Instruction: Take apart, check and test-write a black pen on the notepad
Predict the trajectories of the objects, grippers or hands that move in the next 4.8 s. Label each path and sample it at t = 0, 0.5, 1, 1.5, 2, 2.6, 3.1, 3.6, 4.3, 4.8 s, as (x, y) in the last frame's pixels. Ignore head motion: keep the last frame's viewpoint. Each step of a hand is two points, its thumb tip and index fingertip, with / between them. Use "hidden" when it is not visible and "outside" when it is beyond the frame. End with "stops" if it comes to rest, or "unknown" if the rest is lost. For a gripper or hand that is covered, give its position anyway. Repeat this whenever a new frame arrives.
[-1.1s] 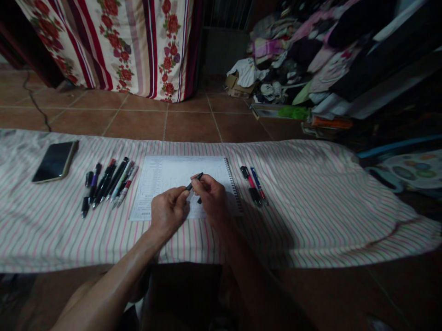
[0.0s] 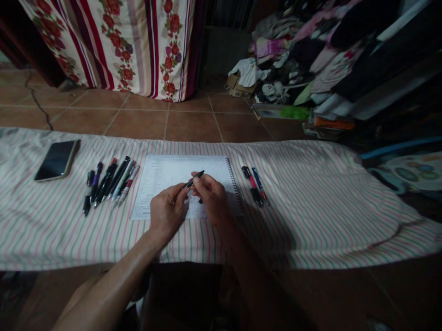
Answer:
black pen grip and tip section: (196, 178) (197, 180) (198, 181) (200, 177) (200, 178) (202, 178) (201, 178) (203, 179) (203, 178) (206, 176)
left hand: (186, 189)/(189, 187) (188, 191)/(188, 189) (190, 193)/(189, 190) (189, 191)/(191, 190) (190, 191)/(192, 195) (193, 192)/(194, 198) (192, 193)/(193, 197) (193, 194)/(195, 198) stops
right hand: (194, 178)/(191, 176) (193, 179)/(195, 188) (194, 180)/(193, 186) (197, 177)/(195, 179) (198, 180)/(195, 175) (199, 180)/(198, 174) (197, 180)/(201, 174) (199, 181)/(202, 173) (201, 178)/(206, 172) (205, 176)/(208, 172)

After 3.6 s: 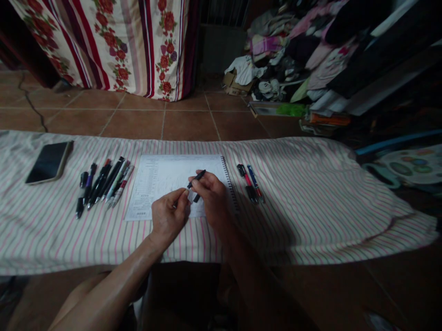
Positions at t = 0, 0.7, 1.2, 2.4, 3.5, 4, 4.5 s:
black pen grip and tip section: (198, 177) (197, 177) (200, 175) (210, 173) (208, 174) (200, 175) (194, 176)
left hand: (187, 193)/(189, 197) (186, 193)/(188, 195) (187, 195)/(189, 198) (184, 194)/(184, 192) (178, 191)/(177, 187) stops
right hand: (193, 179)/(196, 172) (195, 177)/(201, 170) (199, 174)/(202, 171) (210, 172)/(215, 167) (211, 174)/(211, 171) (202, 175)/(200, 171) (197, 174)/(199, 166)

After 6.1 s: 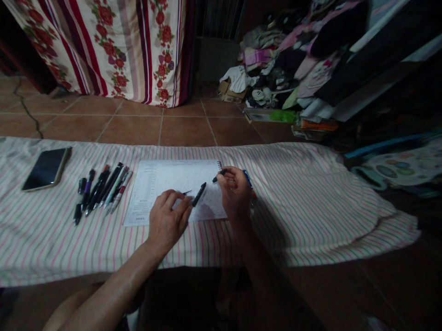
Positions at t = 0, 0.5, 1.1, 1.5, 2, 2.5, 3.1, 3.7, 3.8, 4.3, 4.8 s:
black pen grip and tip section: (220, 175) (216, 186) (212, 189) (212, 188) (211, 190) (212, 190) (210, 190) (218, 189) (214, 189) stops
thin pen ink refill: (183, 194) (175, 198) stops
left hand: (190, 206)/(192, 197) (196, 210)/(200, 202) stops
right hand: (221, 174)/(223, 169) (212, 186)/(212, 182) (210, 189)/(207, 186) (212, 189)/(207, 187) (211, 190)/(206, 187) (213, 190)/(206, 187) (212, 191)/(204, 182) (218, 192)/(213, 185) (219, 192)/(214, 184) (216, 194)/(208, 186) (214, 194)/(209, 187)

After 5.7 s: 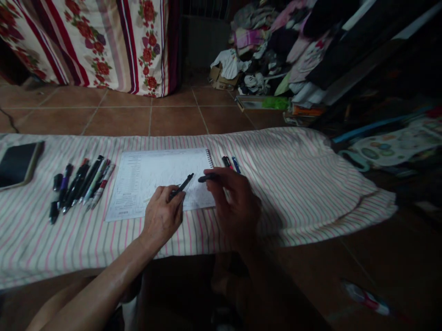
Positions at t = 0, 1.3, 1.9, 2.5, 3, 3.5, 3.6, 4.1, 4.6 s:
black pen grip and tip section: (208, 177) (197, 175) (204, 170) (209, 171) (208, 171) (203, 175) (203, 178) (201, 182) (199, 180)
thin pen ink refill: hidden (172, 188) (169, 190) (173, 188) (173, 187) (168, 186) (167, 185) (165, 181) (165, 179)
left hand: (183, 200)/(188, 192) (173, 197)/(177, 190) (165, 194)/(167, 190) (172, 193)/(173, 188) (172, 191)/(174, 186) (167, 188)/(166, 189) (165, 187)/(165, 187) (160, 183)/(163, 183) (161, 181)/(164, 181)
right hand: (212, 181)/(213, 169) (203, 174)/(207, 171) (209, 167)/(211, 164) (215, 165)/(213, 164) (214, 166)/(213, 164) (208, 168)/(210, 164) (205, 171)/(207, 166) (200, 175)/(202, 171) (199, 173)/(195, 171)

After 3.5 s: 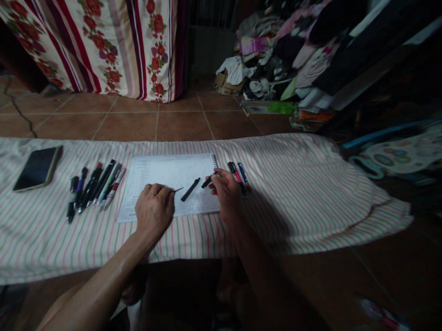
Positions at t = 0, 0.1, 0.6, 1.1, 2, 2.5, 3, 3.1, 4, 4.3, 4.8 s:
black pen barrel with clip: (190, 189) (190, 189) (190, 189) (190, 189) (192, 188) (192, 187) (192, 186) (194, 186) (172, 181) (170, 183) (161, 181)
thin pen ink refill: (173, 191) (172, 189) (171, 186) (170, 184) (209, 180) (214, 186) (212, 182) (212, 182) (208, 184) stops
left hand: (173, 193)/(172, 194) (171, 192)/(171, 192) (167, 188)/(169, 188) (168, 186)/(170, 186) (184, 187)/(188, 186) (191, 193)/(191, 186) (189, 192)/(188, 186) (191, 195)/(190, 189) (175, 187)/(172, 185) (174, 188)/(170, 187) (169, 188)/(163, 190)
right hand: (213, 174)/(214, 170) (210, 177)/(211, 172) (205, 181)/(207, 176) (204, 178)/(200, 177) (227, 172)/(223, 174) (227, 175)/(226, 176) (224, 173)/(222, 170) (225, 174)/(223, 171) (220, 176)/(219, 174) stops

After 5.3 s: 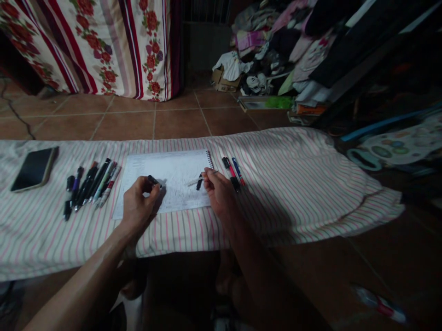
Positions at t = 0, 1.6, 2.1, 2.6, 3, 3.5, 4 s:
black pen barrel with clip: (154, 181) (140, 177) (150, 183) (149, 183) (151, 183) (149, 184) (137, 177)
thin pen ink refill: (198, 180) (193, 179) (192, 180) (192, 180) (192, 181) stops
left hand: (158, 186)/(153, 187) (146, 181)/(141, 181) (156, 187)/(151, 189) (156, 187)/(151, 189) (158, 188)/(152, 192) (156, 189)/(149, 193) (147, 180)/(146, 182)
right hand: (207, 170)/(206, 169) (203, 170)/(202, 169) (203, 170)/(201, 169) (203, 171)/(202, 169) (202, 171)/(200, 170) (201, 171)/(200, 170) (198, 171)/(197, 170)

